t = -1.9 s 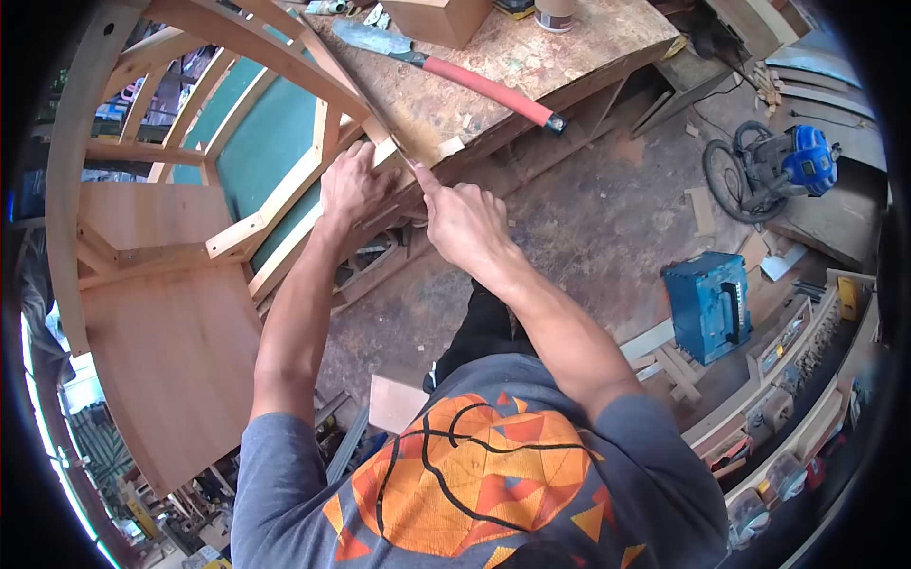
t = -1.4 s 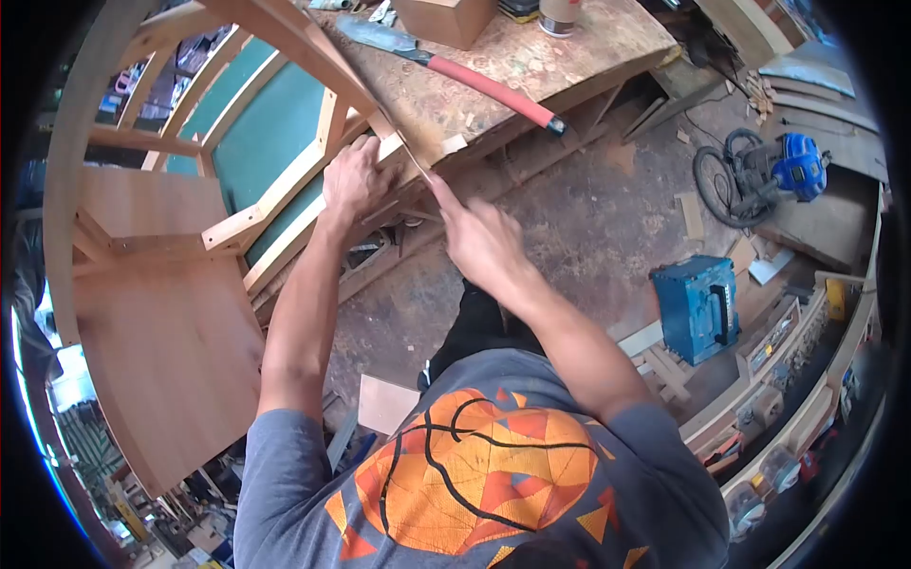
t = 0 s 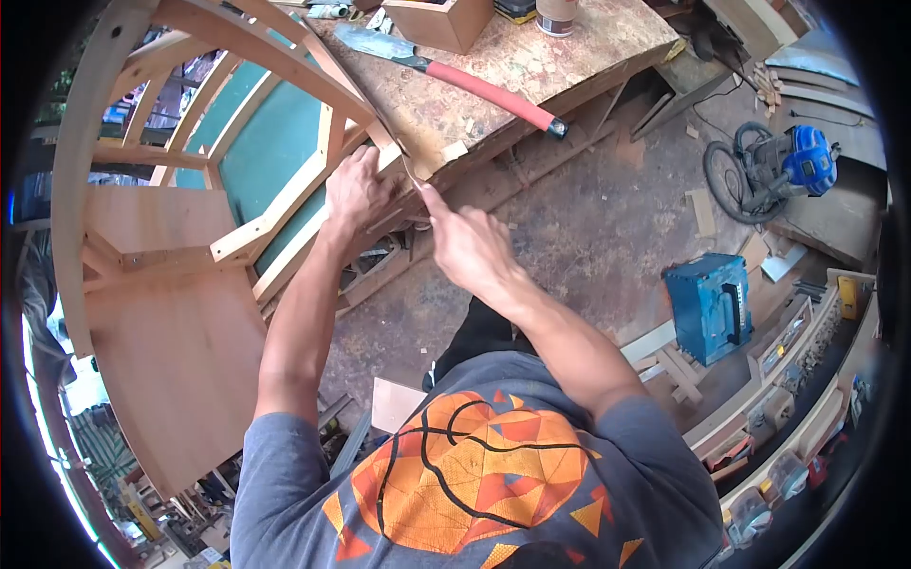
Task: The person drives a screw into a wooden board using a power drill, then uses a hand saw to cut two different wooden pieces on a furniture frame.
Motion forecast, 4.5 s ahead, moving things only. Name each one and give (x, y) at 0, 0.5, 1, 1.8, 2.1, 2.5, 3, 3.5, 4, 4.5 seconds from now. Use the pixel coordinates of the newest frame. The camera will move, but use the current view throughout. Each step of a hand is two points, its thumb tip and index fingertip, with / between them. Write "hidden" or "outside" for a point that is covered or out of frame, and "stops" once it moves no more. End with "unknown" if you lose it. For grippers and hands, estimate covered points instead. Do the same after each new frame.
small hand saw with brown wooden handle: (413, 176) (418, 174) (444, 211) (437, 196) (446, 207) (434, 192) (412, 162) (417, 171) (434, 190) (433, 139)
right hand: (446, 226)/(434, 185) (446, 216)/(435, 179) (490, 270)/(468, 219) (473, 251)/(453, 213) (473, 255)/(462, 218) (474, 245)/(454, 199) (442, 206)/(424, 169) (457, 225)/(434, 184) (474, 238)/(454, 200) (467, 204)/(461, 154)

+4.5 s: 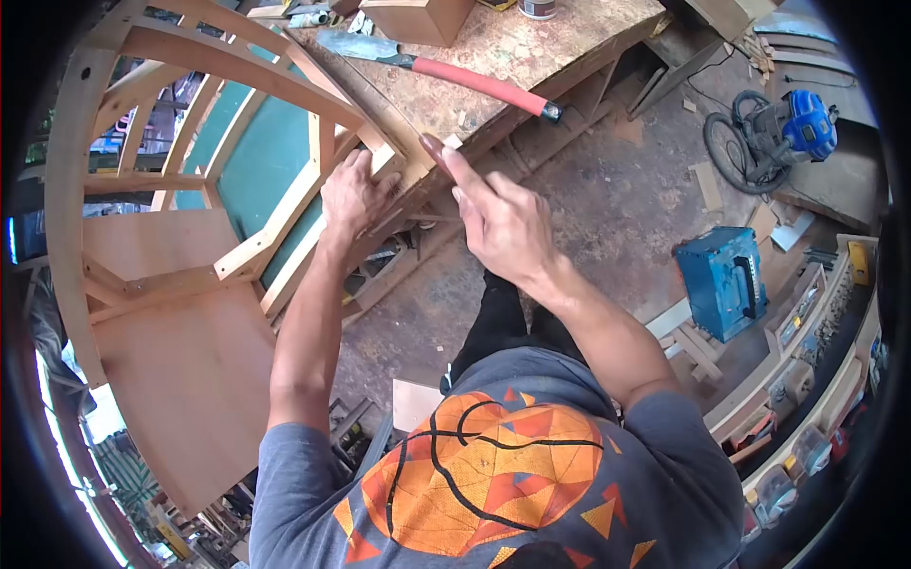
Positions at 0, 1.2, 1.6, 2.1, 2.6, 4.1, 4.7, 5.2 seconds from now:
small hand saw with brown wooden handle: (421, 135) (476, 84) (425, 64) (440, 55) stops
wooden chair frame: (202, 232) (191, 216) (191, 216) (191, 216) (193, 264) (94, 270) (105, 239) (168, 131)
left hand: (399, 177)/(369, 171) (387, 302)/(355, 290) (352, 328)/(338, 333) (294, 378)/(305, 381) (283, 362)/(286, 352) (123, 384)/(120, 381) (64, 394)/(67, 392) unknown
right hand: (464, 198)/(451, 148) (532, 120)/(514, 83) (462, 73)/(451, 48) outside (90, 241)/(54, 274) unknown

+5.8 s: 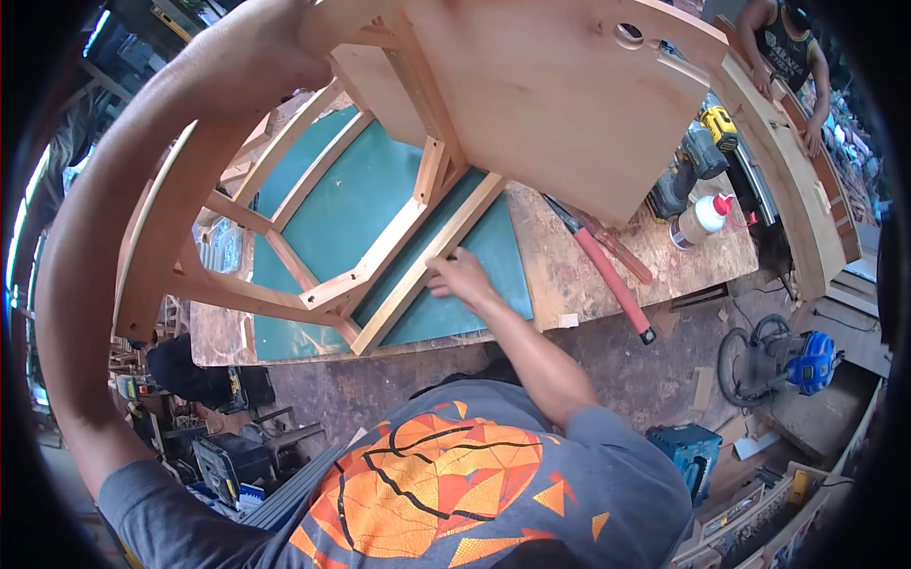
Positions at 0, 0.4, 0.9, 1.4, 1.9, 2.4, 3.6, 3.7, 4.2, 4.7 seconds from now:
small hand saw with brown wooden handle: (604, 236) (604, 236) (604, 236) (604, 236) (609, 256) (642, 305) (517, 428) (524, 428) (532, 400) (500, 435)
wooden chair frame: (406, 149) (352, 209) (288, 294) (308, 284) (374, 233) (395, 220) (367, 201) (375, 197) (384, 196) (352, 232)
long pull saw with red handle: (589, 245) (589, 245) (586, 246) (589, 282) (583, 267) stops

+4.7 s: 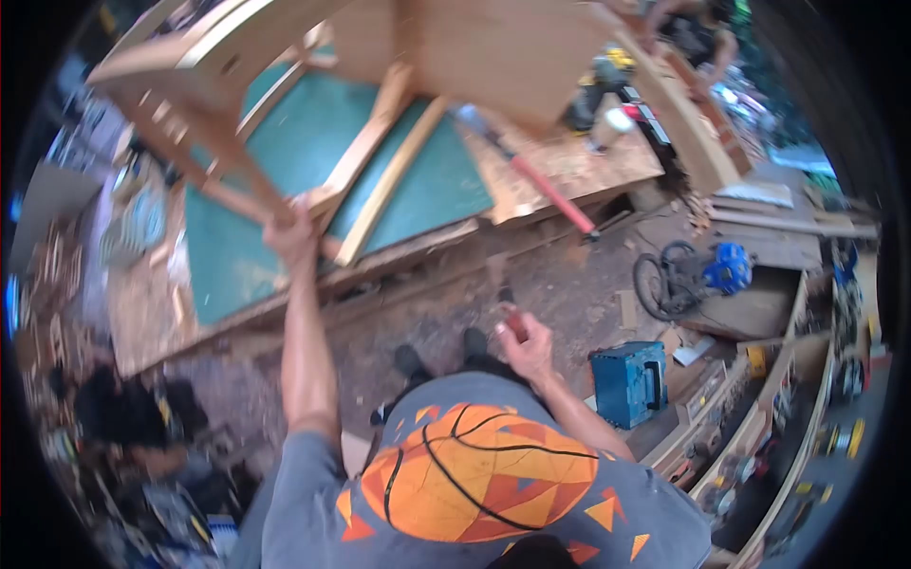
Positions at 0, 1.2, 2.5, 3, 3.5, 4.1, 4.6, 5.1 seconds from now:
small hand saw with brown wooden handle: (507, 304) (372, 264) (643, 174) (589, 34) (586, 76) (578, 98) (424, 296) (367, 282)
wooden chair frame: (363, 100) (336, 126) (380, 79) (389, 67) (386, 66) (382, 80) (361, 111) (361, 111)
left hand: (302, 197)/(291, 199) (307, 258)/(267, 238) (276, 173)/(257, 171) (251, 188)/(247, 191) (288, 210)/(262, 207) (300, 224)/(274, 221) (375, 314)/(334, 296) (380, 298)/(340, 273)
right hand: (501, 326)/(507, 322) (437, 279)/(393, 263) (599, 205)/(601, 204) (563, 54)/(567, 57) (561, 95)/(561, 98) (549, 119)/(551, 118) (491, 310)/(453, 285) (434, 286)/(385, 271)

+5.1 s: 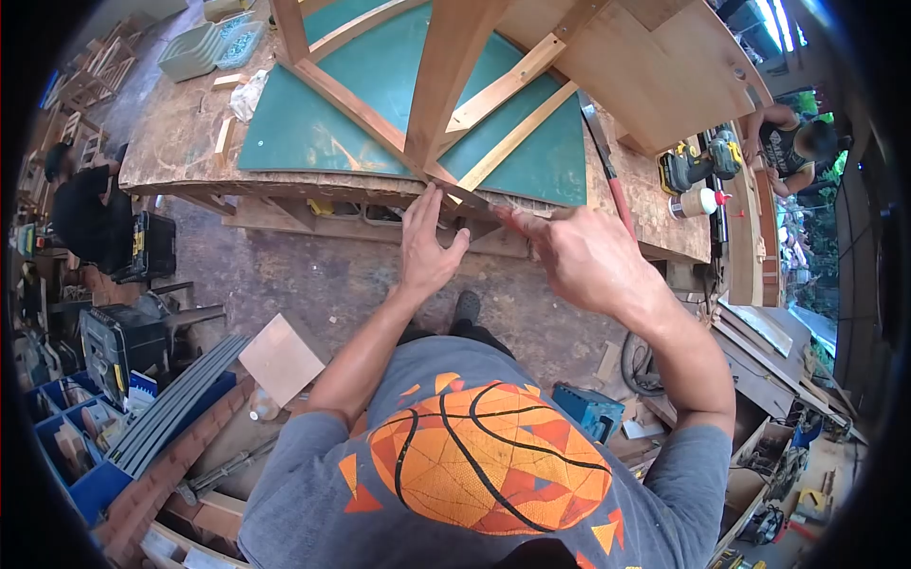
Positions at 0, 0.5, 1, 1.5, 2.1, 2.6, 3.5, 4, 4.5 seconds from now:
small hand saw with brown wooden handle: (491, 211) (503, 221) (510, 229) (491, 219) (499, 229) (493, 217) (503, 231) (490, 224) (501, 230)
left hand: (463, 233)/(435, 188) (463, 233)/(426, 181) (474, 233)/(431, 181) (478, 226)/(419, 172) (487, 237)/(421, 171) (490, 211)/(415, 169) (500, 229)/(431, 178) (490, 228)/(423, 170) (468, 215)/(403, 174)
right hand: (561, 250)/(516, 210) (556, 266)/(527, 224) (563, 281)/(544, 243) (545, 276)/(527, 236) (542, 275)/(527, 242) (536, 265)/(518, 233) (541, 281)/(527, 244) (530, 281)/(518, 244) (538, 274)/(527, 242)

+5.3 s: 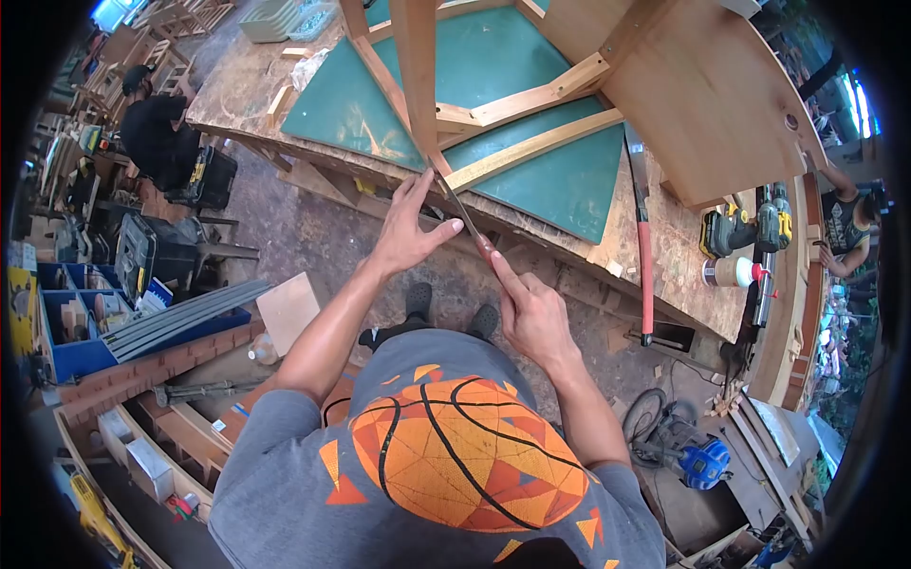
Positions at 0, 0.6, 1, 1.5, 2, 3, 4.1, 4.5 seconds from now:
small hand saw with brown wooden handle: (477, 236) (477, 241) (478, 244) (471, 231) (483, 247) (478, 230) (448, 189) (451, 193)
left hand: (460, 227)/(425, 171) (434, 91)/(388, 40) (453, 0)/(432, 4) stops
right hand: (505, 296)/(493, 251) (499, 293)/(492, 254) (501, 299)/(494, 258) (494, 288)/(487, 251) (504, 295)/(499, 259) (506, 280)/(493, 239) (483, 245)/(461, 197) (486, 258)/(467, 207)

